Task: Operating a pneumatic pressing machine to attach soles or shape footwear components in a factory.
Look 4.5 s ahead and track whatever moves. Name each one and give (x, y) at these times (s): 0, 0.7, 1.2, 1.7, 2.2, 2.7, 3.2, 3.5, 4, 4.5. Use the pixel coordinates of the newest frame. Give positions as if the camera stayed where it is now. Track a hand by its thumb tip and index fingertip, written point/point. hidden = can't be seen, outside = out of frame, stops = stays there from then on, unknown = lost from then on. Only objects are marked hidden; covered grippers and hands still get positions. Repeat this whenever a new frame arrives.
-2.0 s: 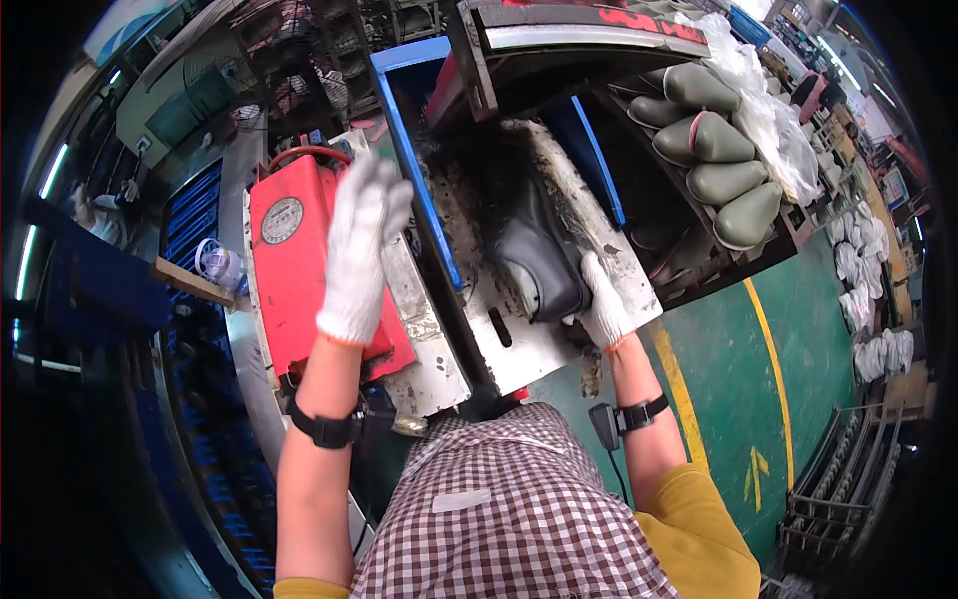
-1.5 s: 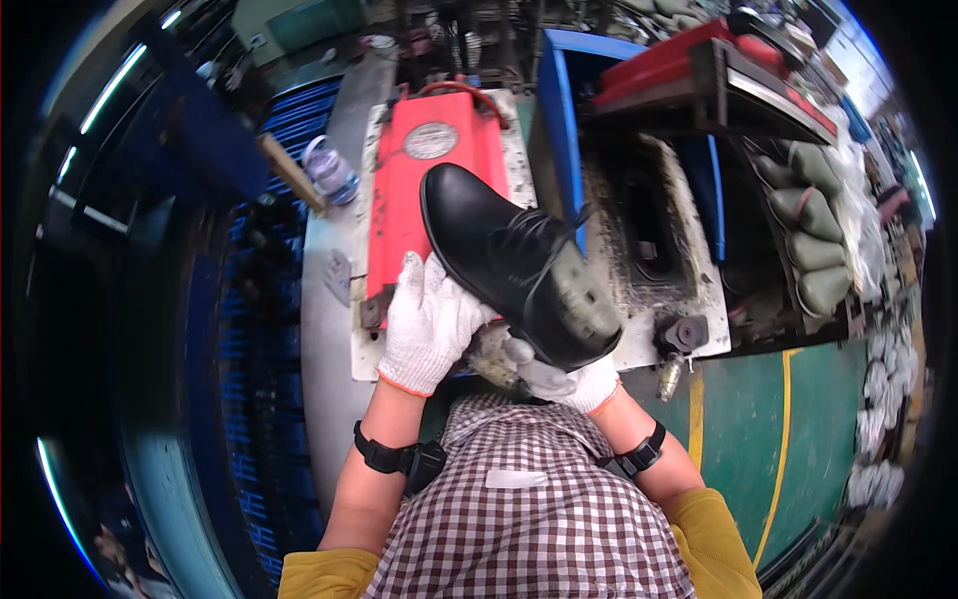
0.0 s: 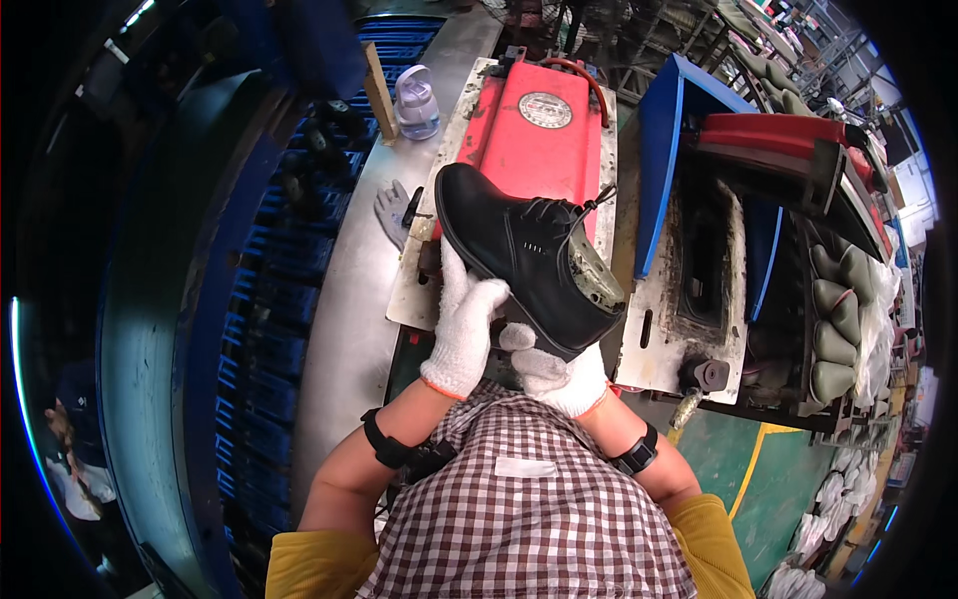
black leather shoe on a last: (524, 258) (308, 290) (276, 263) (267, 242) stops
left hand: (504, 291)/(464, 220) (337, 327)/(370, 312) (280, 267)/(279, 270) (303, 291)/(277, 288) (344, 356)/(314, 338) (348, 353)/(313, 336) (348, 353)/(320, 335) (388, 345)/(380, 338) (432, 372)/(431, 356) (432, 370)/(422, 353)
right hand: (583, 282)/(511, 299) (388, 338)/(396, 313) (526, 337)/(526, 308) (529, 335)/(528, 308) (528, 329)/(529, 303) (527, 324)/(527, 298) (532, 319)/(533, 296) (481, 327)/(473, 312) (395, 374)/(382, 365) (417, 378)/(401, 355)

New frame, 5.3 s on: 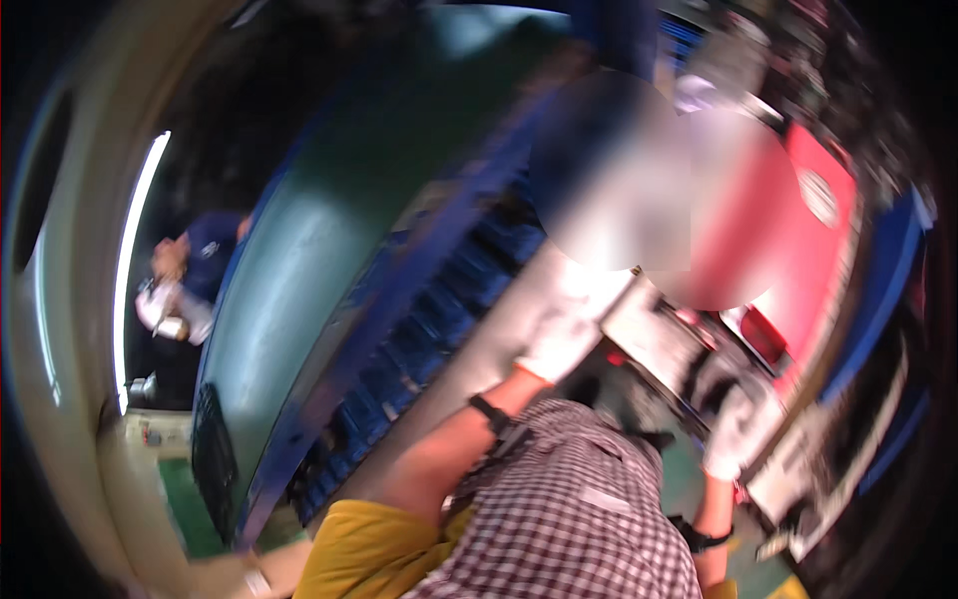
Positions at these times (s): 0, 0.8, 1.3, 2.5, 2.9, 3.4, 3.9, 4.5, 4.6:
metal press latch with brass handle: (721, 382) (717, 382) (717, 384) (719, 385) (719, 388) (719, 393) (724, 395) (733, 400) (733, 400)
left hand: (592, 330)/(582, 307) (640, 321)/(630, 275) (640, 320)/(631, 275) (562, 253)/(531, 234) (528, 216)/(500, 202) (528, 214)/(500, 198) (468, 256)/(440, 242) (379, 313)/(390, 316) (381, 313)/(392, 316)
right hand: (739, 387)/(751, 374) (733, 404)/(736, 406) (708, 421)/(721, 415) (708, 421)/(721, 423) (708, 427)/(723, 429) (710, 434)/(724, 437) (718, 440)/(729, 437) (729, 444)/(736, 448) (726, 444)/(735, 448)

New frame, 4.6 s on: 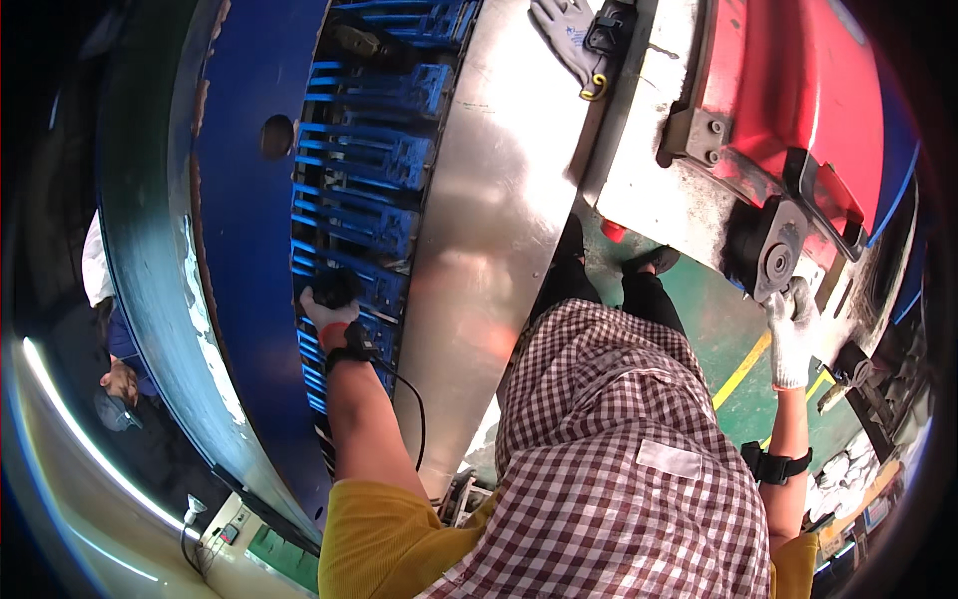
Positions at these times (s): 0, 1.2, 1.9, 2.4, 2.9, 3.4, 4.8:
black leather shoe on a last: (334, 286) (913, 302) (908, 244) (910, 244) (904, 258) hidden hidden
metal press latch with brass handle: (853, 368) (853, 368) (853, 368) (853, 368) (853, 368) (839, 355) (865, 378)
metal press latch with brass handle: (778, 255) (891, 401) stops
left hand: (309, 285)/(321, 280) (910, 340)/(911, 235) unknown
right hand: (771, 296)/(781, 299) (894, 328)/(905, 298) (881, 255)/(897, 242) (879, 255)/(898, 243) (885, 334)/(898, 339) (812, 377)/(801, 363) (816, 294)/(803, 268)

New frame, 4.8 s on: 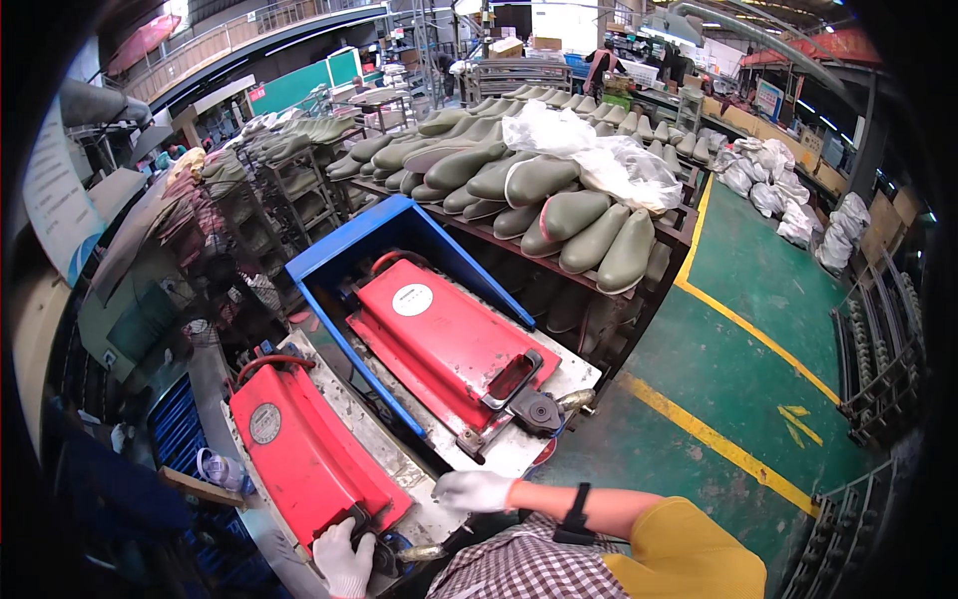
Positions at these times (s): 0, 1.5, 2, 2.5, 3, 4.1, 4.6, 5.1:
red press lid with worn round label: (307, 457) (294, 464) (295, 462) (295, 461) (295, 459) (287, 462) (217, 433) (204, 424)
left hand: (369, 539)/(353, 529) (389, 520)/(371, 520) (389, 519)/(369, 520) (389, 520)/(369, 520) (388, 519)/(369, 521) (369, 514)/(354, 520) (249, 473)/(200, 437) (266, 572)/(232, 555)
right hand: (443, 499)/(438, 496) (412, 557)/(415, 545) (412, 558)/(421, 552) (410, 557)/(424, 552) (410, 554)/(413, 539) (399, 579)/(423, 577) (334, 487)/(337, 448) (338, 464)/(335, 448)

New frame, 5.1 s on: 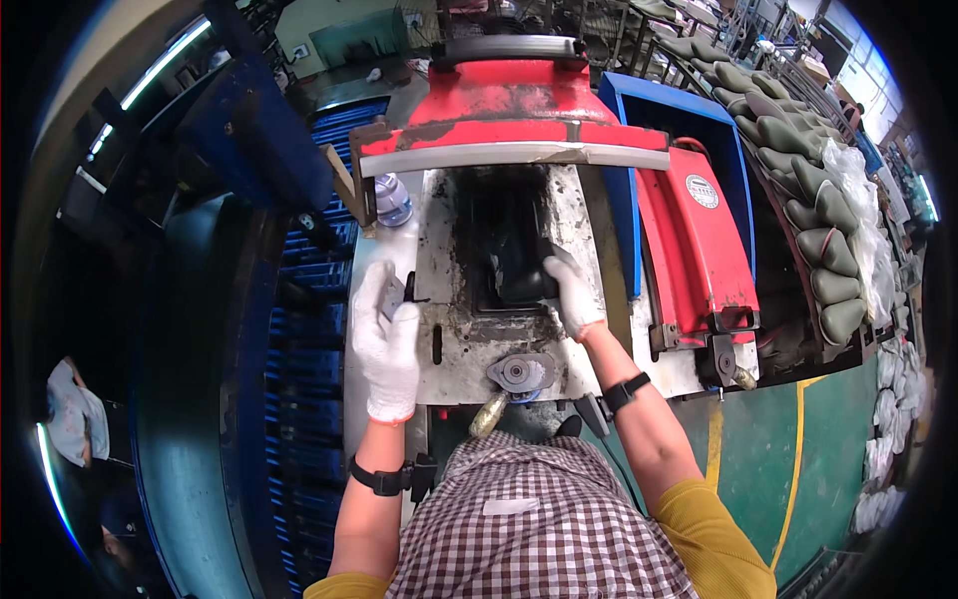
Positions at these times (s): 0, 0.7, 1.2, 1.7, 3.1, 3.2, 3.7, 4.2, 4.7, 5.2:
black leather shoe on a last: (519, 255) (453, 327) (439, 333) (395, 362) hidden hidden hidden hidden hidden hidden
black leather shoe on a last: hidden hidden hidden hidden hidden hidden (340, 480) (431, 368) (483, 269) (497, 236)
left hand: (411, 307)/(380, 265) (412, 346)/(438, 320) (402, 362)/(426, 331) (387, 386)/(395, 370) (306, 521)/(317, 523) (306, 520)/(317, 521) (346, 499)/(364, 484) (427, 435)/(439, 397) (382, 362)/(356, 323) (333, 298)/(274, 224)
right hand: (548, 260)/(545, 244) (517, 341)/(496, 331) (505, 337)/(484, 336) (474, 371)/(473, 354) (520, 368)/(520, 358) (522, 369)/(521, 358) (516, 369)/(512, 358) (483, 407)/(480, 364) (484, 297)/(499, 259) (482, 281)/(494, 243)

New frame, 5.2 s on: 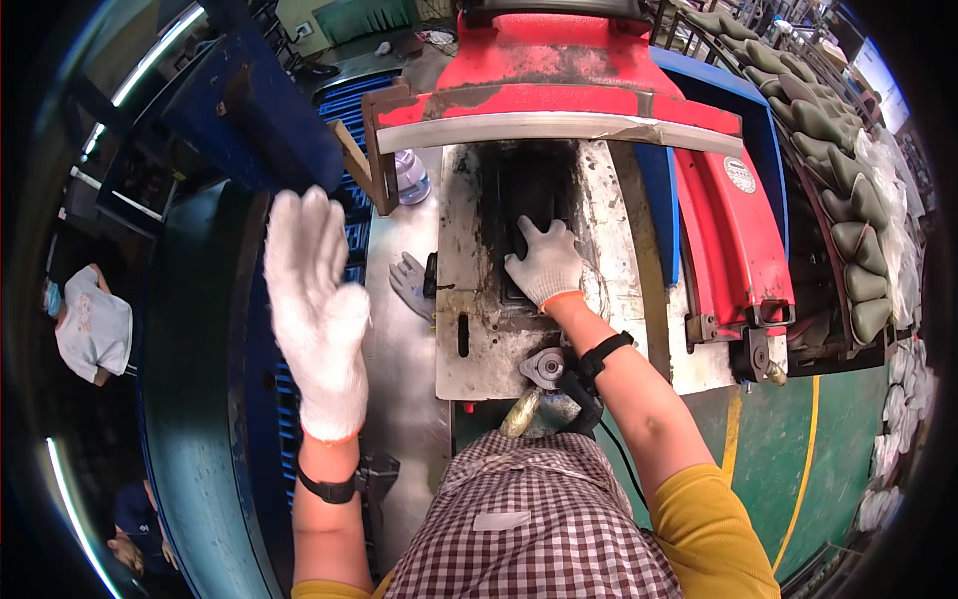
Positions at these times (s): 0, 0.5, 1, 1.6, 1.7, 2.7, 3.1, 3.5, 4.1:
black leather shoe on a last: (530, 213) (533, 212) (519, 276) hidden hidden hidden hidden hidden hidden
red press lid with worn round label: (554, 82) (587, 82) (584, 179) (535, 211) (531, 211) (530, 215) (517, 220) (517, 220) (528, 220)
metal press latch with brass handle: (548, 368) (548, 368) (548, 368) (559, 370) (563, 371) (563, 368) (561, 363) (585, 374) (568, 376)
left hand: (361, 291)/(283, 197) (570, 39)/outside (594, 138)/(569, 106) (581, 324)/(563, 317) (579, 332)/(563, 325) (580, 336)/(564, 324) (460, 582)/(527, 549) (602, 369)/(594, 350) (585, 336)/(564, 326)
right hand: (512, 261)/(525, 221) (515, 263)/(526, 222) (517, 270)/(546, 235) (547, 427)/(535, 411) (538, 416)/(518, 401) (584, 392)/(585, 369) (582, 392)/(586, 369) (581, 389)/(584, 372) (616, 380)/(611, 365)

